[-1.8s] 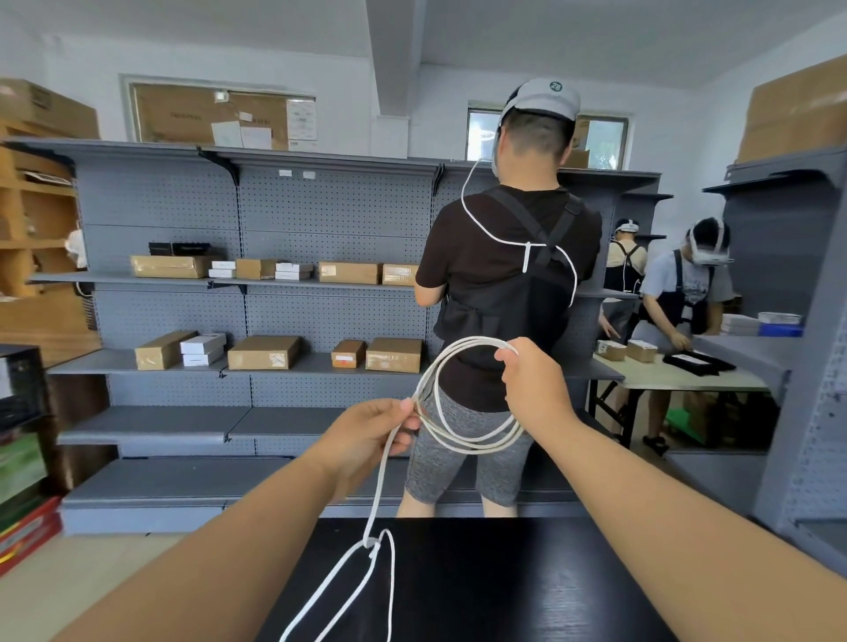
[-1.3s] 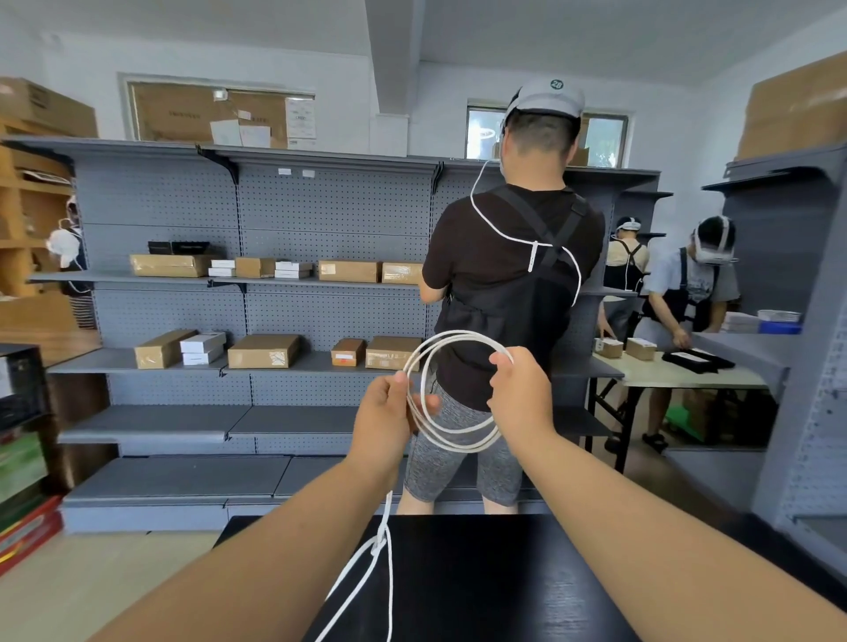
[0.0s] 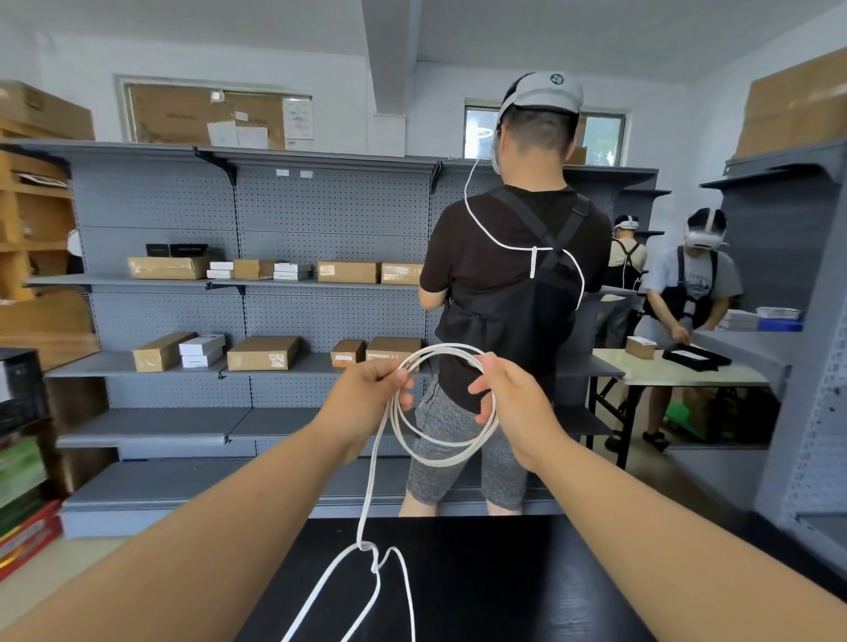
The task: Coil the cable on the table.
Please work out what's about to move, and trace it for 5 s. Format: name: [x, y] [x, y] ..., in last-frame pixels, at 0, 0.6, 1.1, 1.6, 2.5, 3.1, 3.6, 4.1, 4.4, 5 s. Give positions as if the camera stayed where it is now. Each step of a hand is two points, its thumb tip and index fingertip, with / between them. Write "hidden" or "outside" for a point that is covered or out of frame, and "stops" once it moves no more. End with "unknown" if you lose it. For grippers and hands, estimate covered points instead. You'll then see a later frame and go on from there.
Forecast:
white cable: [405, 439] [404, 446] [399, 451] [405, 448] [406, 473] [436, 436] [449, 446] [416, 440] [402, 445] [413, 463]
left hand: [403, 369]/[415, 385] [413, 375]/[427, 389] [415, 384]/[428, 393] [416, 388]/[425, 399] [435, 401]/[441, 411] [427, 387]/[430, 403] [435, 379]/[446, 383] [413, 367]/[408, 379] [398, 366]/[406, 372] [437, 394]/[431, 398]
right hand: [487, 352]/[468, 379] [465, 363]/[449, 364] [456, 364]/[448, 382] [483, 360]/[462, 375] [464, 397]/[454, 401] [499, 363]/[484, 362] [517, 363]/[501, 349] [508, 367]/[488, 375] [475, 373]/[483, 354] [475, 375]/[469, 372]

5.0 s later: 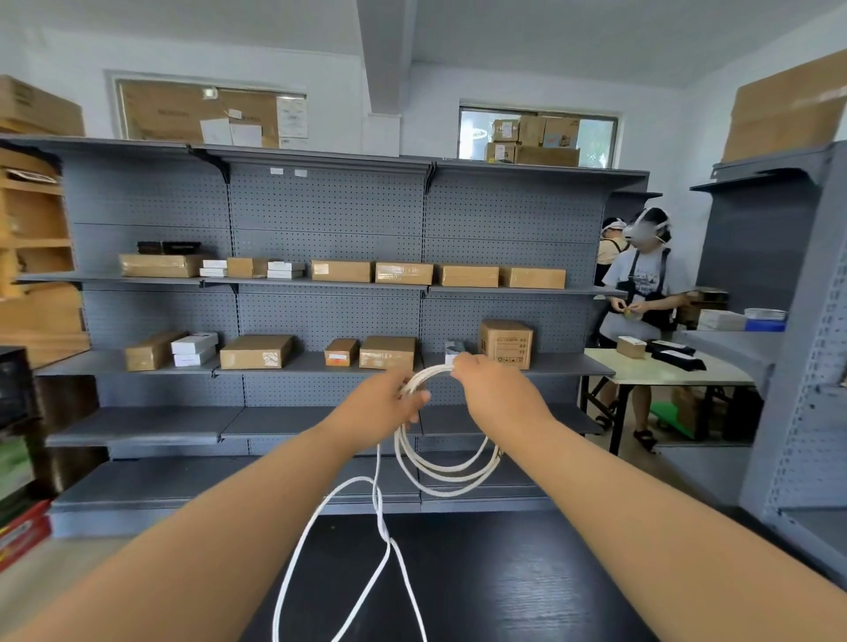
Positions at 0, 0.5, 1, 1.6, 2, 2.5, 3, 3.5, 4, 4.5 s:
white cable: [406, 457] [416, 440] [403, 456] [434, 429] [428, 393] [412, 397] [412, 412] [434, 411] [416, 434] [403, 445]
left hand: [430, 389]/[424, 393] [419, 378]/[424, 396] [426, 366]/[418, 378] [416, 387]/[436, 396] [361, 288]/[374, 291] [346, 300]/[362, 301] [367, 308]/[368, 319] [361, 351]/[357, 366] [402, 381]/[401, 401] [410, 363]/[420, 381]
right hand: [467, 370]/[461, 368] [496, 363]/[490, 362] [461, 378]/[466, 359] [486, 345]/[476, 344] [486, 321]/[483, 326] [475, 328]/[471, 337] [483, 347]/[471, 347] [491, 353]/[491, 363] [465, 360]/[469, 368] [452, 385]/[465, 398]

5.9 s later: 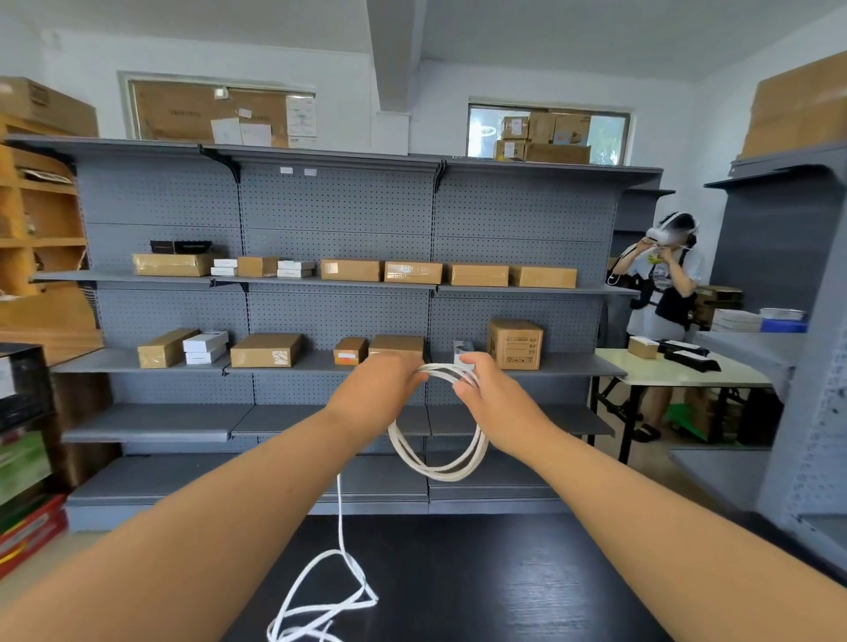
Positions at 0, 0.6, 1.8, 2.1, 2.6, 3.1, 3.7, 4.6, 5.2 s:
white cable: [404, 453] [417, 453] [404, 454] [414, 459] [412, 451] [405, 467] [418, 466] [415, 463] [456, 409]
left hand: [423, 366]/[412, 379] [425, 378]/[438, 401] [437, 371]/[440, 384] [438, 380]/[441, 388] [428, 383]/[432, 384] [434, 383]/[426, 389] [444, 404]/[445, 415] [435, 366]/[422, 379] [427, 438]/[436, 436]
right hand: [455, 376]/[455, 353] [468, 372]/[462, 374] [458, 376]/[455, 369] [462, 371]/[465, 378] [480, 370]/[479, 377] [445, 396]/[442, 353] [478, 379]/[472, 376] [455, 376]/[467, 373] [512, 330]/[517, 337]

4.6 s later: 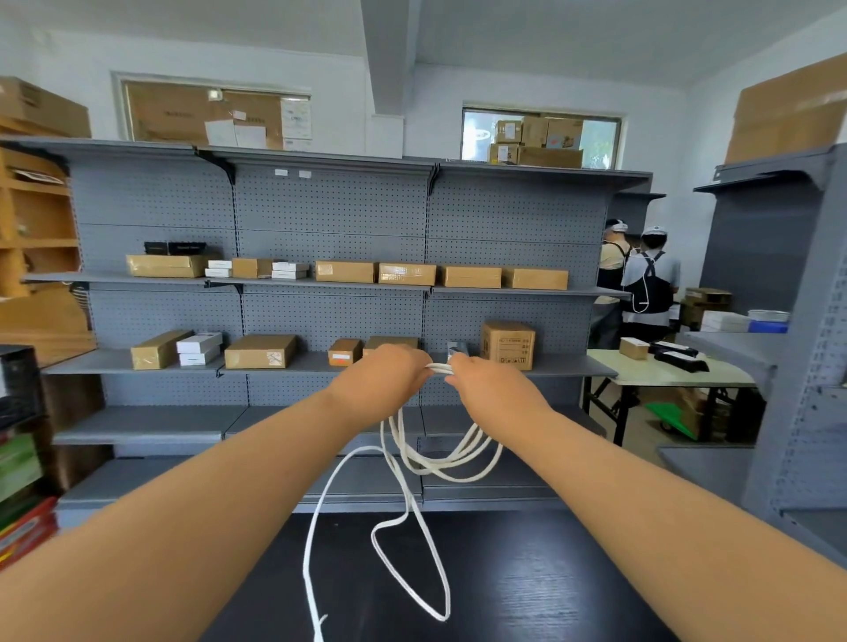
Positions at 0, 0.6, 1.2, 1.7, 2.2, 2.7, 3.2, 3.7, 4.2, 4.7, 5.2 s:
white cable: [408, 455] [447, 404] [450, 382] [445, 390] [456, 400] [411, 413] [393, 453] [418, 441] [417, 437] [408, 433] [401, 442]
left hand: [427, 362]/[414, 375] [419, 432]/[428, 429] [405, 378]/[417, 413] [420, 356]/[440, 382] [429, 355]/[440, 374] [412, 334]/[402, 359] [425, 367]/[409, 378] [424, 375]/[425, 386] [418, 362]/[424, 386] [418, 350]/[423, 360] [419, 357]/[424, 373]
right hand: [446, 371]/[458, 369] [501, 327]/[505, 334] [505, 303]/[512, 312] [506, 313]/[514, 327] [510, 314]/[510, 328] [480, 358]/[470, 370] [444, 375]/[440, 364] [472, 357]/[471, 363] [491, 348]/[487, 359] [460, 365]/[458, 352] [436, 367]/[443, 370]

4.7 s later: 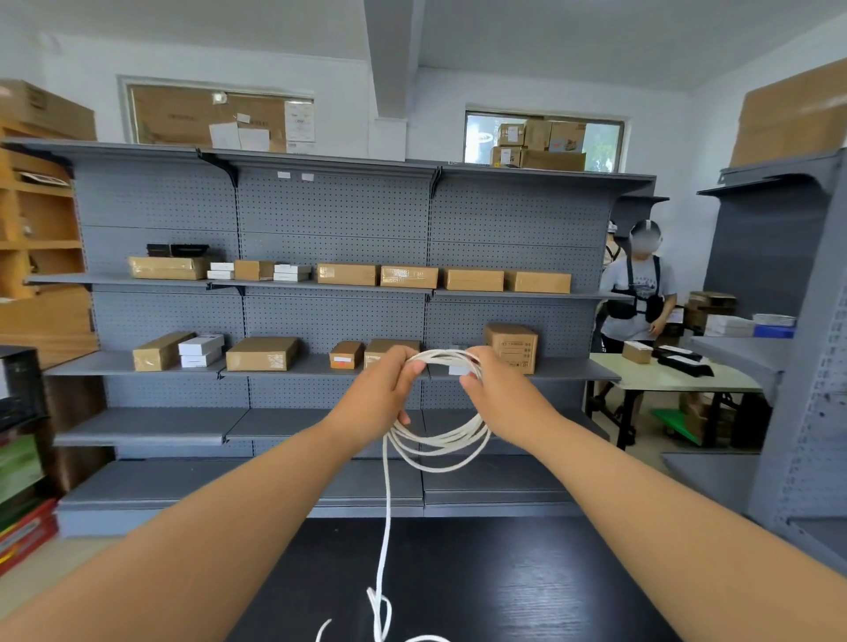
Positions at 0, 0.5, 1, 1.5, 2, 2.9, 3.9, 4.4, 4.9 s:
white cable: [408, 441] [400, 450] [423, 438] [405, 454] [389, 469] [406, 445] [405, 464] [419, 426] [410, 442]
left hand: [418, 356]/[423, 366] [419, 362]/[424, 379] [424, 388]/[433, 391] [415, 368]/[407, 383] [417, 380]/[407, 384] [412, 376]/[399, 388] [428, 421]/[422, 426] [413, 368]/[407, 397] [406, 347]/[402, 372]
right hand: [461, 371]/[459, 358] [437, 373]/[444, 375] [480, 355]/[480, 367] [454, 371]/[461, 346] [439, 378]/[435, 347] [475, 363]/[474, 378] [449, 383]/[451, 384] [483, 344]/[477, 349] [476, 368]/[466, 379]

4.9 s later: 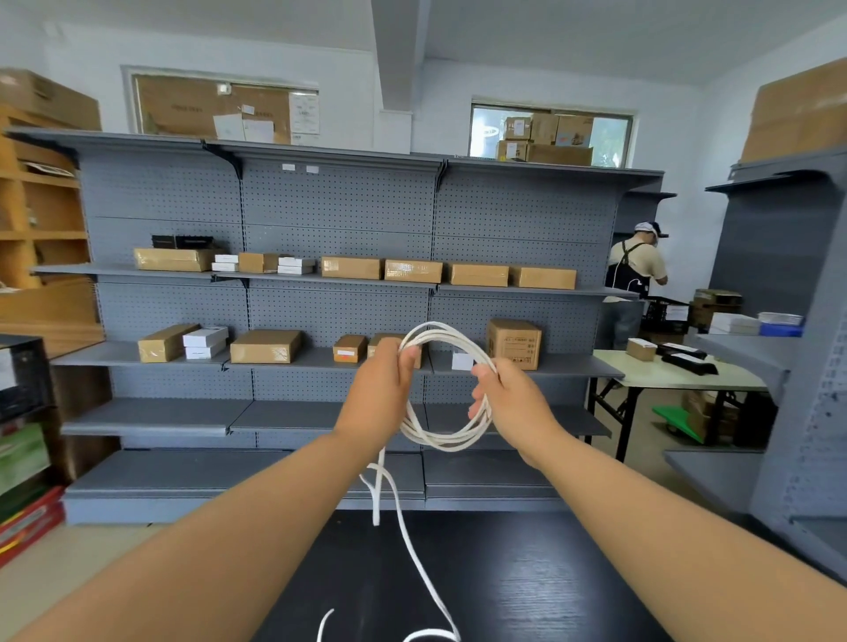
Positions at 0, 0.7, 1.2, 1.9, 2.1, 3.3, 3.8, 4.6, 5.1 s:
white cable: [416, 436] [397, 460] [451, 410] [430, 401] [445, 389] [445, 408] [445, 421] [404, 429] [408, 457]
left hand: [413, 341]/[408, 366] [435, 364]/[423, 369] [412, 418]/[419, 426] [368, 252]/[358, 266] [393, 295]/[363, 297] [419, 349]/[434, 367] [442, 357]/[431, 374] [406, 345]/[414, 351] [437, 379]/[424, 389]
right hand: [482, 362]/[472, 374] [438, 367]/[441, 368] [498, 335]/[496, 342] [473, 331]/[478, 346] [493, 327]/[493, 336] [514, 329]/[504, 335] [517, 323]/[508, 322] [463, 352]/[477, 306] [455, 370]/[453, 368]

